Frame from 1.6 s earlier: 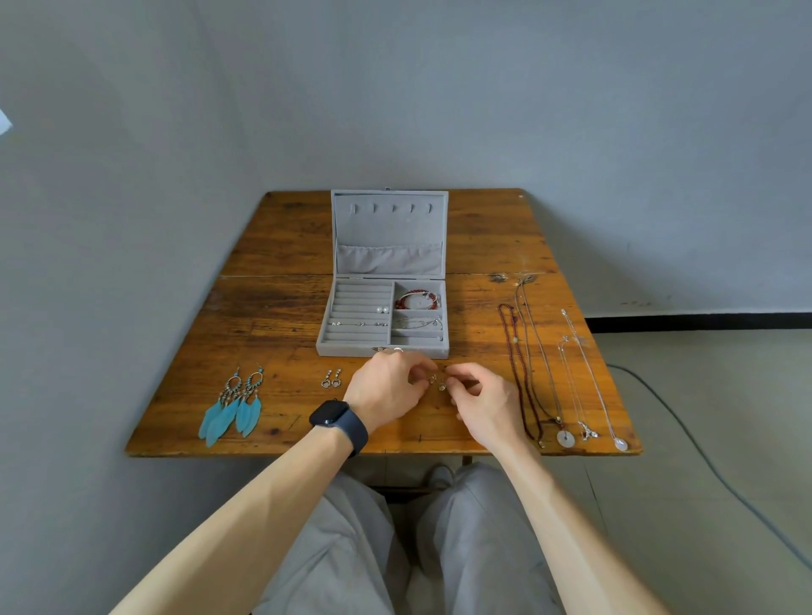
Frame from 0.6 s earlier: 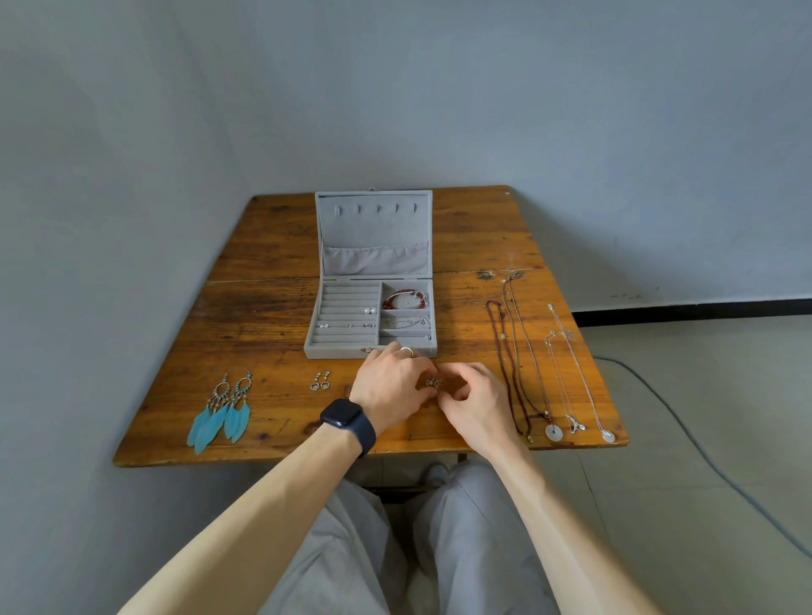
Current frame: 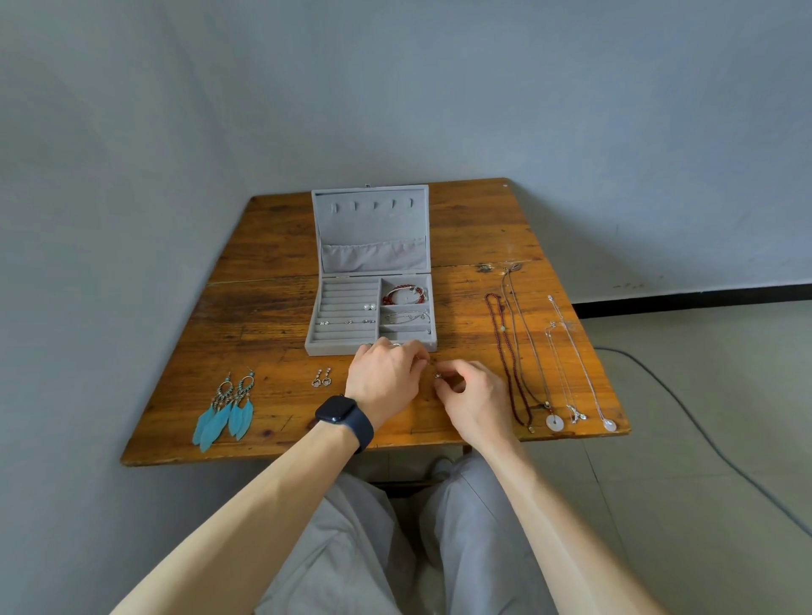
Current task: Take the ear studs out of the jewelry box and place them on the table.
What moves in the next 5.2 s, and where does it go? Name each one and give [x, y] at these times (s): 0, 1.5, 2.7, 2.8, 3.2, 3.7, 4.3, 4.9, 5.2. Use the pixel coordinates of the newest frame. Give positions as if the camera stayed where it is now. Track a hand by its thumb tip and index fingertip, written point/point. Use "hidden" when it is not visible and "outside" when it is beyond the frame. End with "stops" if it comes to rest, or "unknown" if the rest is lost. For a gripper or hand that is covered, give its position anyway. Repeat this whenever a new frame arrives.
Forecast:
pearl ear stud: [365, 307] [365, 307] [365, 307] [365, 307] [344, 316] [314, 330] [309, 406] stops
pearl ear stud: [372, 307] [372, 307] [372, 307] [372, 307] [367, 312] [360, 320] [320, 406] stops
left hand: [420, 350]/[422, 346] [414, 365]/[422, 363] [345, 318]/[346, 301] [351, 308]/[352, 293] [360, 296]/[366, 296] [314, 329]/[314, 323] [311, 410]/[310, 398] stops
right hand: [438, 380]/[437, 368] [436, 384]/[438, 361] [382, 306]/[377, 293] [375, 299]/[372, 287] [375, 300]/[374, 300] [359, 324]/[358, 322] [318, 412]/[321, 403] [324, 410]/[325, 400] [322, 411]/[321, 395]

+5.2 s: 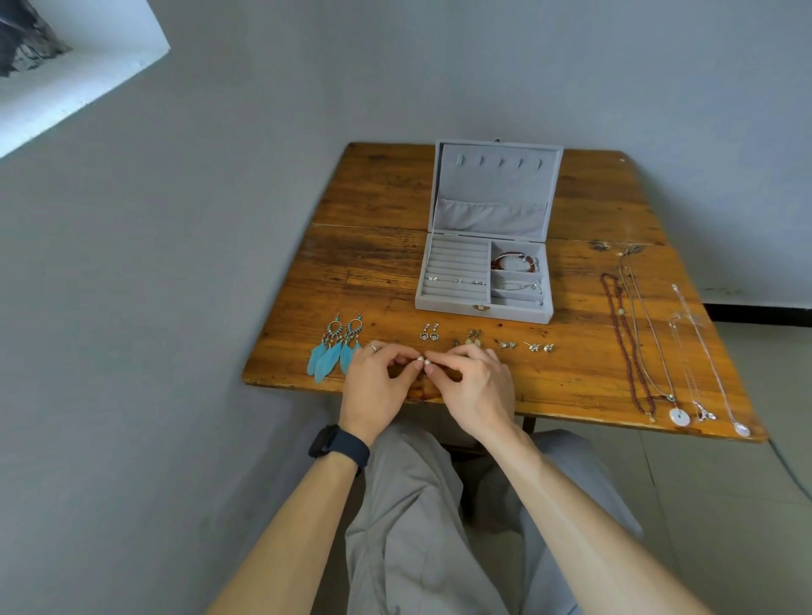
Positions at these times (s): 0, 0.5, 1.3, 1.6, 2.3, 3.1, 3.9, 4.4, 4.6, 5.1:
small crystal ear stud: [429, 278] [429, 278] [429, 278] [429, 278] [429, 278] hidden [463, 368] stops
small crystal ear stud: [435, 278] [435, 278] [435, 278] [435, 278] [475, 311] [530, 357] [475, 367] stops
left hand: [417, 361]/[416, 352] [416, 362]/[415, 348] [415, 293]/[408, 267] [431, 285]/[420, 256] [431, 282]/[418, 253] [429, 267]/[425, 267] [463, 368]/[459, 366] stops
right hand: [431, 364]/[430, 349] [432, 367]/[435, 342] [456, 321]/[450, 308] [445, 271]/[442, 263] [455, 267]/[455, 268] [525, 359]/[532, 353] [479, 374]/[477, 368] stops

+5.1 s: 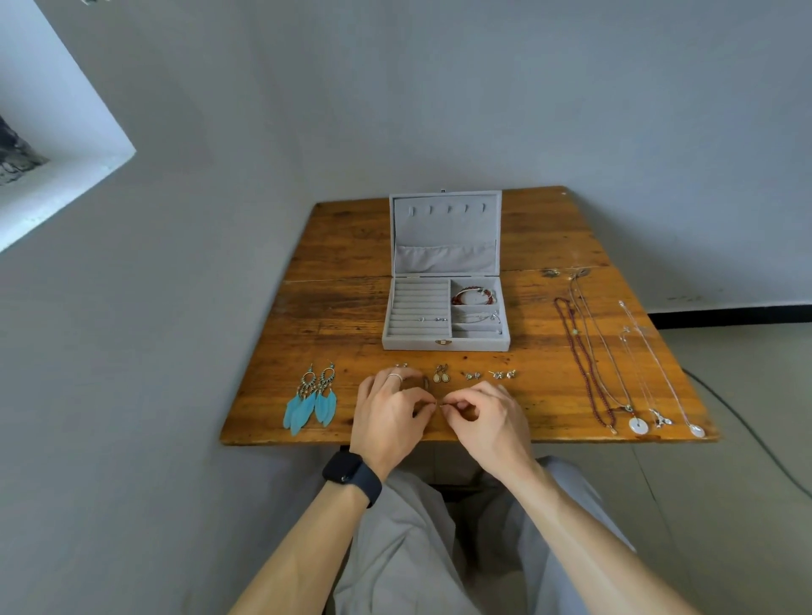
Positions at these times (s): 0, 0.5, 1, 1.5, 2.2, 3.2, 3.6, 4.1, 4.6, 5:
tiny silver ear stud: hidden hidden hidden hidden [473, 344] [491, 394] [482, 405] stops
tiny silver ear stud: hidden hidden hidden hidden hidden [444, 335] [477, 406] stops
left hand: [430, 402]/[429, 397] [395, 360]/[393, 331] [406, 319]/[395, 294] [403, 328]/[394, 301] [410, 320]/[415, 305] [443, 330]/[441, 330] [477, 403]/[472, 400] [472, 403]/[467, 400] stops
right hand: [444, 408]/[445, 400] [457, 402]/[450, 387] [430, 308]/[429, 302] [420, 319]/[422, 316] [473, 351]/[473, 351] [492, 401]/[490, 399] [485, 411]/[483, 406] stops

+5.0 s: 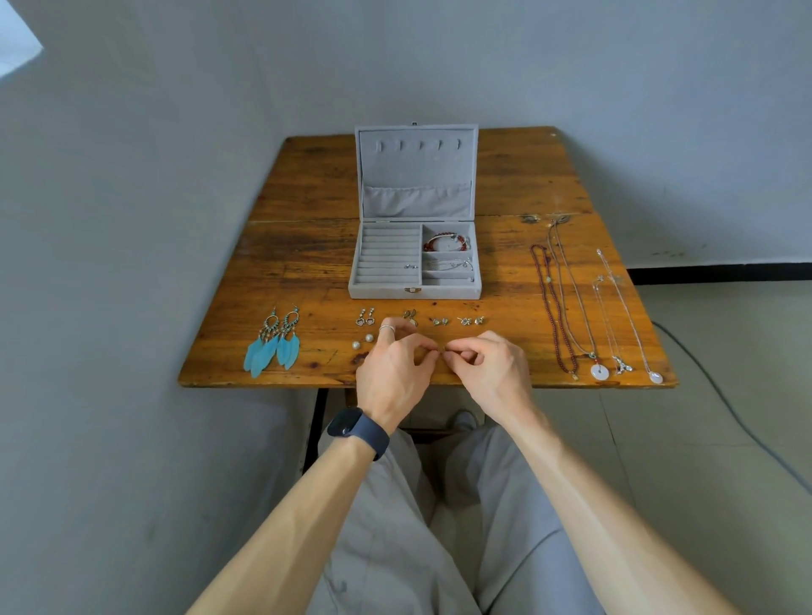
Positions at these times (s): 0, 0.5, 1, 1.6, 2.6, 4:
small silver ear stud: [407, 266] [407, 266] [407, 266] hidden [470, 338] [482, 348]
small silver ear stud: [414, 266] [414, 266] [414, 266] hidden hidden [474, 348]
left hand: [435, 347]/[430, 344] [382, 298]/[382, 273] [390, 266]/[385, 241] [390, 265]/[385, 240] [405, 261]/[404, 263] [469, 345]/[464, 346]
right hand: [447, 357]/[447, 347] [444, 323]/[436, 309] [413, 261]/[414, 251] [409, 261]/[407, 262] [472, 343]/[470, 336] [484, 357]/[482, 348]

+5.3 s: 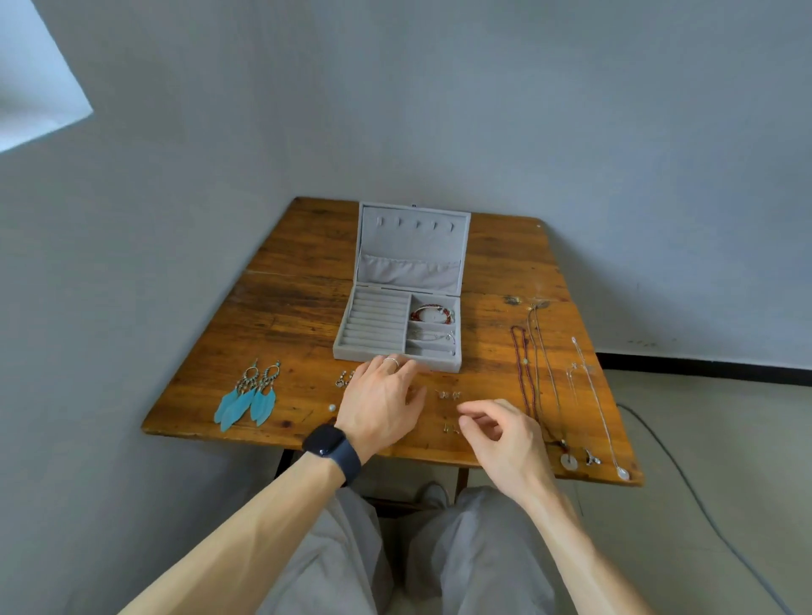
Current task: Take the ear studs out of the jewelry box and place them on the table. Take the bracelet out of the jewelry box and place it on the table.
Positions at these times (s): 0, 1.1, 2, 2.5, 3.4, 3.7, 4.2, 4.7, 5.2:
red and silver charm bracelet: [431, 313] [424, 311] [491, 429] [489, 426] [488, 414] [489, 350] [483, 350] hidden hidden
red bead bracelet: [435, 316] hidden [441, 311] [462, 296] [486, 320] stops
left hand: [423, 382]/[422, 363] [406, 323]/[399, 299] [423, 298]/[423, 301] [459, 277]/[456, 275] [436, 306]/[434, 284] [410, 319]/[404, 299] [406, 318]/[400, 296] [403, 316]/[400, 293] [399, 320]/[399, 294]
right hand: [464, 422]/[458, 409] [430, 301]/[429, 302] [491, 411]/[490, 409] [493, 410]/[491, 409] [491, 397]/[488, 397] [485, 334]/[482, 336] [500, 335]/[496, 338] [463, 320]/[460, 314] [411, 329]/[420, 328]

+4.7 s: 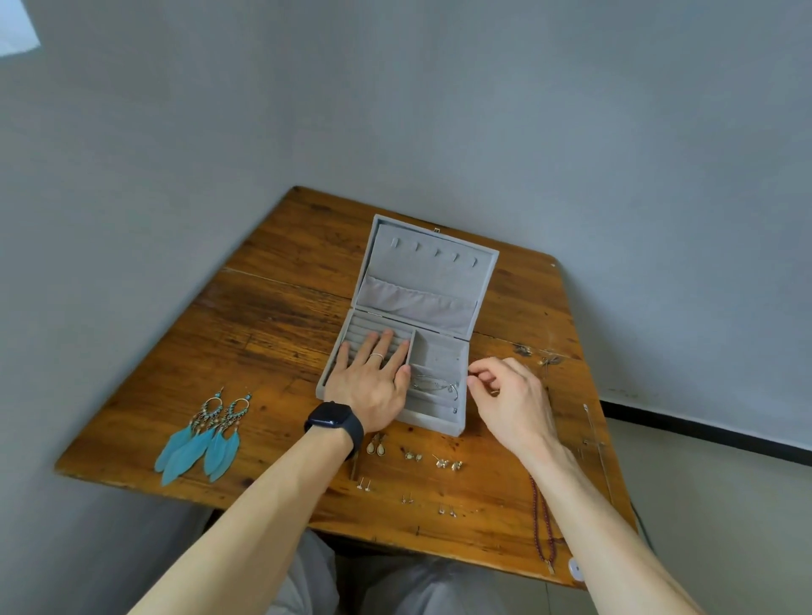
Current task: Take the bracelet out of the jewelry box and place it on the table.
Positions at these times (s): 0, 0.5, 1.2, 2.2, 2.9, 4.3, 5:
thin silver bracelet: [435, 387] [436, 382] [438, 376] [477, 459] [436, 452] hidden hidden
left hand: [405, 362]/[404, 331] [399, 365]/[403, 331] [400, 367]/[401, 333] [466, 434]/[464, 448] [456, 421]/[458, 436] [368, 378]/[367, 349] [365, 378]/[364, 349]
right hand: [474, 378]/[471, 369] [412, 376]/[421, 375] [448, 354]/[446, 358] [529, 445]/[515, 446] [462, 456]/[451, 443] [475, 444]/[473, 430] [423, 422]/[421, 423]

